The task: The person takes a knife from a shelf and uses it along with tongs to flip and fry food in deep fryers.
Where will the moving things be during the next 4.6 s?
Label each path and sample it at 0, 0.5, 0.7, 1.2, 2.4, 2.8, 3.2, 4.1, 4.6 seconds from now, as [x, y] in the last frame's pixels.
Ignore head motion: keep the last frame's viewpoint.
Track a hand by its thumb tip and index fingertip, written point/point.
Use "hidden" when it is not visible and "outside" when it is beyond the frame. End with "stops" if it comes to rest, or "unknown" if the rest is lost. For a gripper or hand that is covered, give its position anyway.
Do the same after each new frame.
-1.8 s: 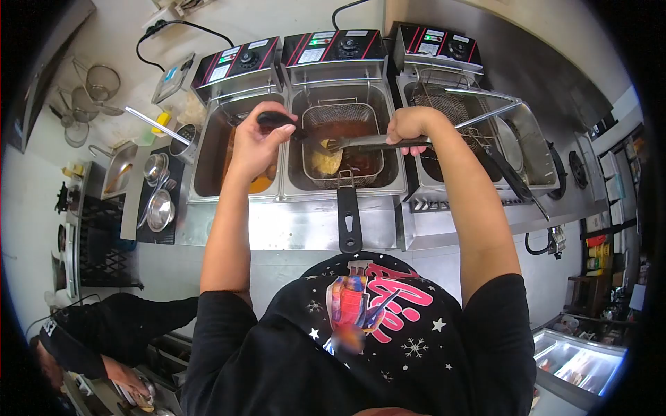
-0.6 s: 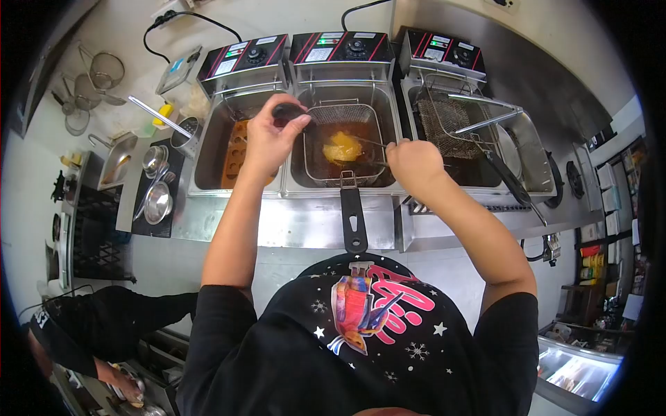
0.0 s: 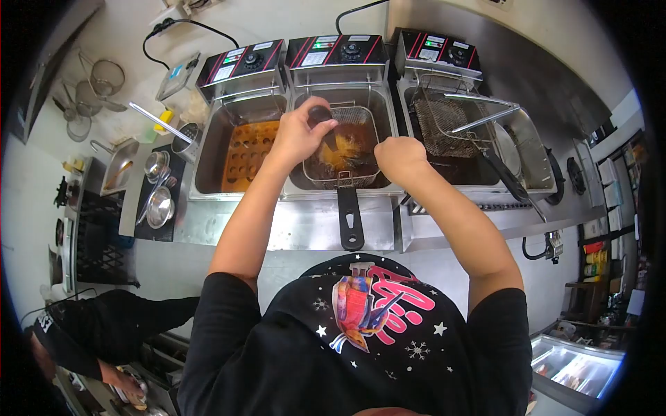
black-handled knife: [324, 125] [322, 122] [320, 108] [331, 112] [315, 116] [318, 120] [317, 126] [323, 126] [332, 140]
metal tongs: [368, 158] [362, 156] [359, 155] [356, 153] [352, 155] [353, 149] [348, 135] [348, 134] [355, 127]
left hand: [334, 122]/[327, 109] [327, 117]/[324, 106] [325, 103]/[319, 91] [335, 100]/[329, 89] [325, 116]/[317, 102] [329, 121]/[322, 107] [328, 127]/[322, 112] [334, 128]/[328, 112] [340, 144]/[337, 129]
right hand: [391, 161]/[389, 160] [384, 154]/[383, 155] [381, 154]/[381, 155] [378, 153]/[378, 155] [372, 149]/[371, 151] [373, 141]/[372, 139] [367, 136]/[362, 127] [357, 128]/[359, 123] [368, 122]/[364, 114]

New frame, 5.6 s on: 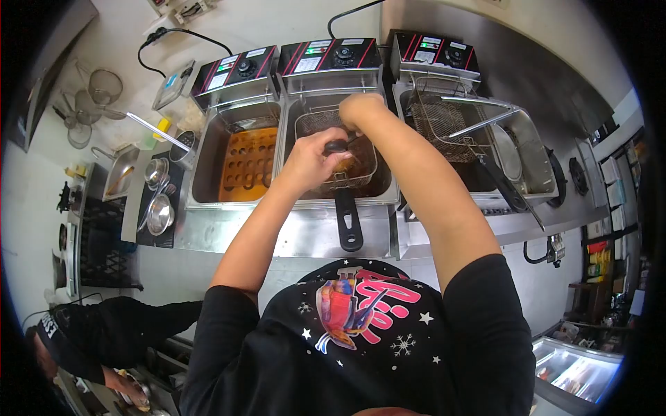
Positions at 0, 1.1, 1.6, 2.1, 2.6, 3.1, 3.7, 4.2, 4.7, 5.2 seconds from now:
black-handled knife: [336, 149] [319, 135] [321, 135] [322, 120] [312, 112] [319, 123] [298, 105] [333, 119] [311, 112] [310, 140]
metal tongs: [352, 133] [346, 140] [358, 148] [354, 161] [354, 162] [353, 160] [354, 163] [353, 162] [362, 151] [364, 148]
golden fritter: [344, 163] [336, 157] [335, 154] [332, 156] [332, 155] [333, 153] [333, 154] [335, 155] [335, 155] [340, 163]
left hand: [348, 156]/[344, 140] [328, 137]/[323, 124] [328, 138]/[322, 124] [333, 121]/[326, 108] [319, 104]/[310, 90] [327, 127]/[319, 113] [305, 94]/[294, 83] [339, 121]/[330, 108] [320, 116]/[312, 99] [298, 154]/[291, 137]
right hand: [359, 130]/[356, 123] [359, 134]/[355, 125] [375, 150]/[372, 146] [375, 156]/[373, 155] [374, 158]/[373, 154] [372, 155]/[372, 154] [373, 154]/[373, 155] [370, 155]/[371, 155] [384, 151]/[383, 147] [381, 159]/[373, 143]

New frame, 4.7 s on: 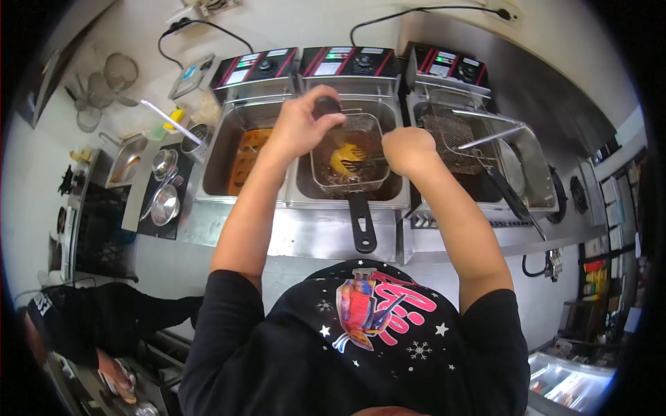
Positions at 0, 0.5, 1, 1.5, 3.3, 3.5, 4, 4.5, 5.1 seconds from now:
black-handled knife: [330, 114] [316, 143] [151, 131] [167, 139] [173, 153] stops
metal tongs: [375, 157] [374, 155] [393, 172] [392, 165] [480, 146] stops
left hand: [344, 118]/[337, 101] [322, 151]/[317, 134] [145, 124]/[136, 123] [164, 130]/[155, 133] [248, 302]/[250, 296] [262, 295]/[259, 290] [289, 315]/[284, 313] [337, 361]/[331, 359] [343, 385]/[336, 381]
right hand: [400, 156]/[399, 153] [397, 163]/[391, 148] [417, 187]/[414, 170] [417, 193]/[418, 172] [636, 206]/[638, 192] [629, 219]/[632, 209] [625, 208]/[626, 201] [631, 211]/[631, 203] unknown

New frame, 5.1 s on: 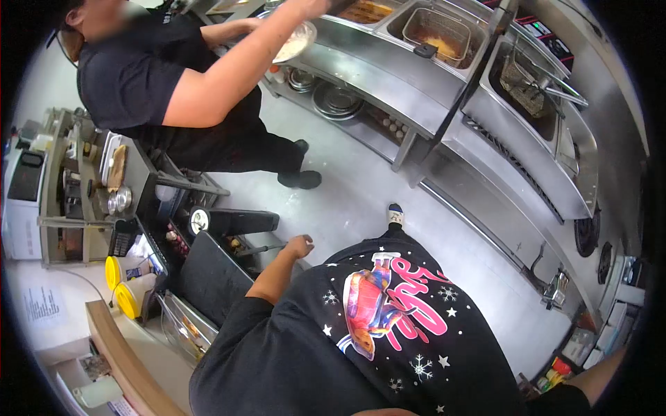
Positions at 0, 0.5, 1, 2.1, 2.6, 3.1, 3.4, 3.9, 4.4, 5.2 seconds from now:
metal tongs: [545, 88] [545, 88] [545, 88] [545, 88] [545, 88] [545, 88] [545, 88] [540, 78] [547, 74] [568, 70]
left hand: [313, 246]/[310, 240] [313, 238]/[308, 233] [362, 232]/[356, 232] [312, 212]/[309, 213] [310, 179]/[308, 175] [321, 177]/[320, 177] [364, 89]/[368, 99] [434, 45]/[437, 50] [424, 58]/[428, 57] [418, 60]/[420, 58]

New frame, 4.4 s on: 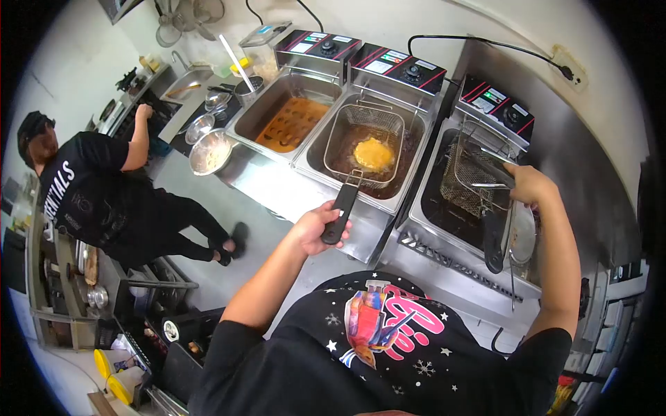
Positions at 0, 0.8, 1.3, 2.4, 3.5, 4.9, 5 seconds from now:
metal tongs: [497, 168] [525, 168] [424, 108] [525, 161] [545, 199] [529, 176] [529, 179]
golden fritter: [374, 155] [377, 157] [374, 166] [367, 170] stops
left hand: [338, 211]/[345, 202] [329, 218]/[336, 207] [330, 215]/[338, 211] [277, 316]/[277, 321] [286, 294]/[285, 291] [292, 280]/[291, 276] [304, 282]/[303, 278]
right hand: [519, 194]/[510, 166] [563, 210]/[566, 178] [475, 135]/[470, 112] [553, 214]/[558, 195] [551, 249]/[559, 237] [545, 228]/[552, 212] [547, 232]/[553, 216]

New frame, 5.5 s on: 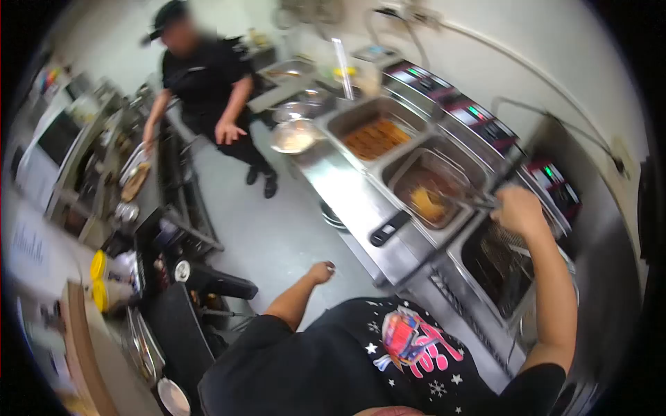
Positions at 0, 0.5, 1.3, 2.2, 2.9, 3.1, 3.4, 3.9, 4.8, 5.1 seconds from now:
metal tongs: [464, 199] [453, 194] [463, 191] [455, 202] [456, 180] [466, 173] [473, 174] [478, 182] [447, 143] [394, 131]
golden fritter: [427, 203] [426, 203] [427, 207] [421, 211] [427, 181] [437, 167] [443, 162] [449, 170] [418, 130] [375, 127]
left hand: [332, 273]/[333, 270] [293, 324]/[294, 317] [297, 295]/[297, 293] [297, 299]/[297, 296] [300, 302]/[299, 300] [301, 302]/[301, 300] [304, 305]/[304, 302] [310, 319]/[308, 316] [271, 256]/[272, 255] [261, 255]/[262, 255]
right hand: [498, 217]/[504, 202] [478, 199]/[489, 188] [491, 187]/[487, 181] [481, 193]/[474, 188] [488, 189]/[483, 176] [497, 187]/[494, 173] [505, 191]/[504, 177] [509, 202]/[508, 187] [476, 165]/[475, 163] [419, 141]/[420, 138]

